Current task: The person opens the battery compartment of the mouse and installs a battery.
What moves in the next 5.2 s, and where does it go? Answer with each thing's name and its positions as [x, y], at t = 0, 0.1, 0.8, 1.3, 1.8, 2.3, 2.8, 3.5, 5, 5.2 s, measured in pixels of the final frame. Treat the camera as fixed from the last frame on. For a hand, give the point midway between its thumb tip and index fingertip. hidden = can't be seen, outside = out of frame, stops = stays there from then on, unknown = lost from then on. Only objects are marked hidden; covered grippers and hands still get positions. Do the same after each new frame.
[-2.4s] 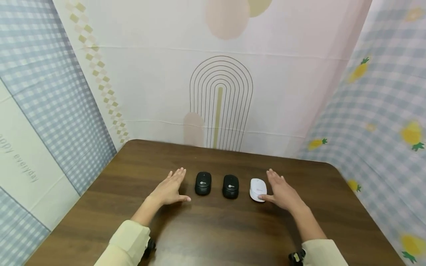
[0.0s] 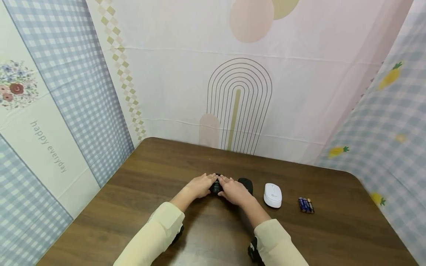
black wireless mouse: [216, 185] [217, 185] [218, 184] [221, 191] [224, 196] [224, 203] [222, 205] [218, 205] [195, 208] [194, 210]
black battery cover: hidden hidden hidden [223, 181] [227, 183] [227, 188] [225, 190] [221, 185] [204, 188] [204, 188]
left hand: [216, 184] [216, 184] [218, 183] [222, 181] [225, 180] [226, 187] [226, 192] [219, 195] [196, 195] [196, 196]
right hand: [219, 185] [219, 185] [220, 181] [226, 178] [228, 183] [228, 192] [226, 195] [222, 193] [207, 195] [206, 195]

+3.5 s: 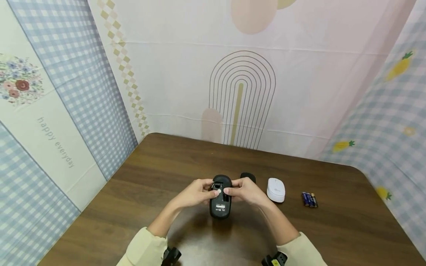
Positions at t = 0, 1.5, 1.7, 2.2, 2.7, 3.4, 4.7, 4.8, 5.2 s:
black wireless mouse: [220, 200] [198, 203] [197, 205] [195, 206] [199, 203] [213, 206] [215, 206] stops
black battery cover: [224, 180] [206, 183] stops
blue AA battery: [306, 199] [306, 199] [306, 199] [306, 199] [306, 199] [306, 199] [303, 197] [301, 193] [279, 181]
left hand: [222, 191] [198, 190] [198, 191] [197, 191] [201, 190] [216, 192] [216, 192] [217, 192] [220, 194]
right hand: [224, 188] [210, 190] [209, 190] [208, 193] [212, 193] [285, 170] [302, 197] [300, 193] [279, 181]

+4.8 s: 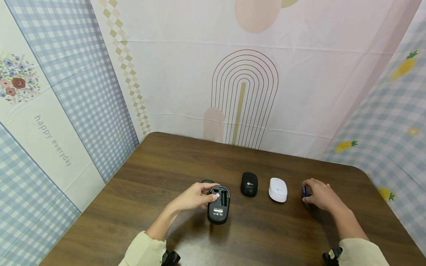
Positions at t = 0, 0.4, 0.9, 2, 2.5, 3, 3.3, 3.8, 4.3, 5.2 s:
blue AA battery: [304, 191] [283, 179] [244, 185] [228, 196] stops
right hand: [303, 192] [282, 179] [244, 185] [228, 197] [228, 197] [228, 196] [228, 197] [227, 186] [229, 186] [230, 188]

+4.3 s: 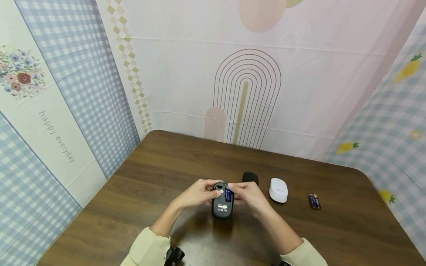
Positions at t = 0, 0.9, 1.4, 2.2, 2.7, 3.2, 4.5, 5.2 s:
black wireless mouse: [223, 200] [224, 202] [224, 201] [223, 201] [217, 197] [199, 185] [193, 180] [193, 181]
blue AA battery: [228, 194] [229, 196] [229, 196] [228, 196] [223, 191] [203, 179] [197, 175] [197, 175]
left hand: [224, 187] [227, 189] [226, 189] [225, 188] [218, 185] [200, 174] [194, 170] [211, 162]
right hand: [229, 186] [230, 188] [230, 187] [229, 187] [231, 186] [243, 185] [247, 191] [260, 180]

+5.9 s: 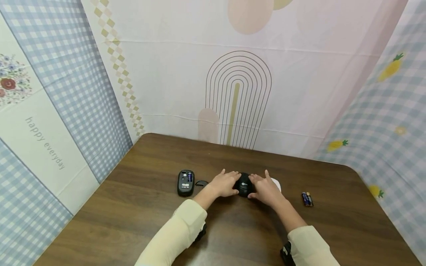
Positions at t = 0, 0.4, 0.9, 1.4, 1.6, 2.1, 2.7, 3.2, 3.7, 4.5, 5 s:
black wireless mouse: [244, 185] [245, 184] [243, 182] [243, 178] [244, 181] [246, 190] [242, 205] [240, 204] [240, 203] [237, 212] [237, 218]
black battery cover: hidden hidden hidden hidden hidden [250, 176] [245, 191] [243, 190] [244, 186] [246, 176] [244, 182]
left hand: [241, 183] [243, 186] [241, 180] [240, 178] [242, 176] [244, 176] [241, 194] [239, 193] [240, 195] [236, 203] [238, 208]
right hand: [250, 187] [249, 188] [248, 182] [249, 177] [252, 175] [255, 177] [250, 192] [246, 194] [245, 192] [247, 182] [246, 187]

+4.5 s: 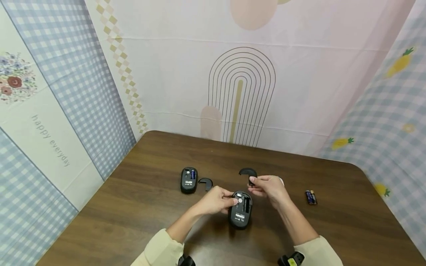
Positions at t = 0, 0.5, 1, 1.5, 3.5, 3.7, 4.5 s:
black battery cover: [249, 174] [247, 180] [245, 184] stops

